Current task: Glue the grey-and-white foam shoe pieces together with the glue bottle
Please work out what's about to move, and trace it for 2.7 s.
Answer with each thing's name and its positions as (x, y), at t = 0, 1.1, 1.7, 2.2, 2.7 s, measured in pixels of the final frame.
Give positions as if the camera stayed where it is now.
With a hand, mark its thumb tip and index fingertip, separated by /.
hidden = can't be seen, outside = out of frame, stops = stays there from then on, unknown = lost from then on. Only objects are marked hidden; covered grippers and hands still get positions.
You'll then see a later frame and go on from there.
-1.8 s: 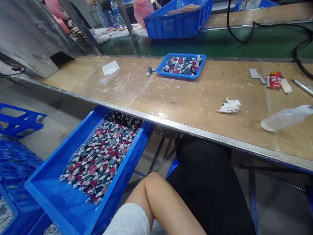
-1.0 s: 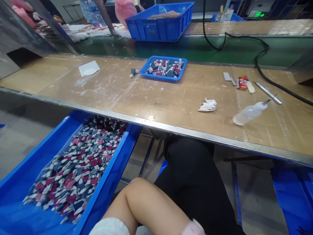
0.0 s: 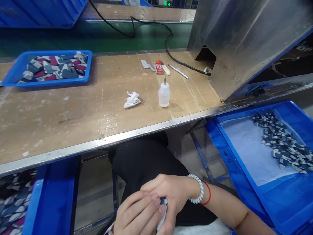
grey-and-white foam shoe piece with magenta panel: (163, 210) (164, 178) (162, 179) (160, 183) (160, 185)
left hand: (155, 222)/(164, 213) (170, 180)/(174, 175) (169, 181)/(173, 176) (168, 185)/(171, 176) (167, 199)/(169, 185)
right hand: outside/(155, 209) (168, 183)/(155, 186) (168, 186)/(159, 182) (163, 195)/(155, 175) (152, 189)/(149, 178)

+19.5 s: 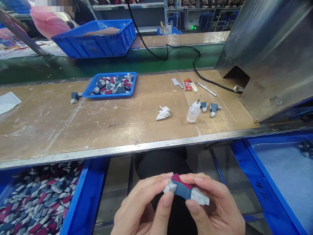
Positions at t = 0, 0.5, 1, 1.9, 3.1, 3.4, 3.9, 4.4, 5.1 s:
grey-and-white foam shoe piece with magenta panel: (184, 190) (176, 189) (184, 196) (189, 190) (183, 204) (182, 189) (184, 188) (184, 187) (200, 216)
left hand: (167, 187)/(171, 185) (159, 185)/(164, 182) (173, 191)/(181, 193) (175, 192)/(176, 181) (187, 210)/(186, 186) (168, 178)/(173, 160) (164, 167)/(171, 157) stops
right hand: (190, 201)/(196, 184) (184, 218)/(189, 197) (183, 190)/(182, 187) (189, 205)/(185, 184) (176, 183)/(187, 228) (179, 176)/(179, 191) (187, 177)/(180, 186) (186, 174)/(179, 184) (182, 232)/(184, 197)

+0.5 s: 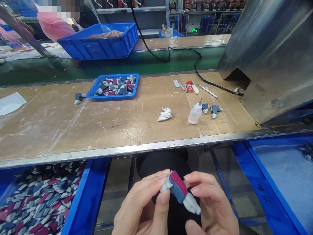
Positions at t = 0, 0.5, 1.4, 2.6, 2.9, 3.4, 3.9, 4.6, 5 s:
grey-and-white foam shoe piece with magenta panel: (179, 189) (186, 195) (192, 190) (185, 204) (184, 189) (186, 188) (186, 187) (202, 216) (201, 231)
left hand: (162, 184)/(167, 181) (175, 191)/(184, 192) (178, 191)/(179, 180) (189, 210)/(188, 186) (170, 177)/(175, 160) (166, 167)/(173, 157) stops
right hand: (186, 218)/(191, 196) (185, 190)/(185, 187) (191, 204)/(187, 184) (178, 183)/(189, 227) (180, 177)/(181, 191) (190, 177)/(182, 186) (188, 174)/(181, 184) (185, 232)/(186, 197) (178, 232)/(190, 205)

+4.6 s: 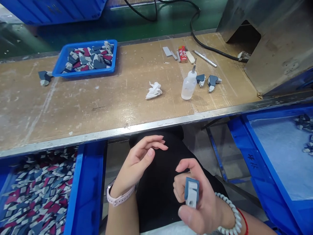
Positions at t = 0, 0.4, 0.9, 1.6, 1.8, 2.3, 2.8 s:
grey-and-white foam shoe piece with magenta panel: (191, 192) (190, 204) (199, 175) (200, 169) (193, 162) (186, 157) (186, 156)
right hand: (173, 207)/(175, 175) (168, 206)/(178, 184) (182, 184)/(185, 172) (200, 176)/(190, 171) (203, 151)/(184, 164) (190, 147)/(183, 155) (185, 149)/(183, 154)

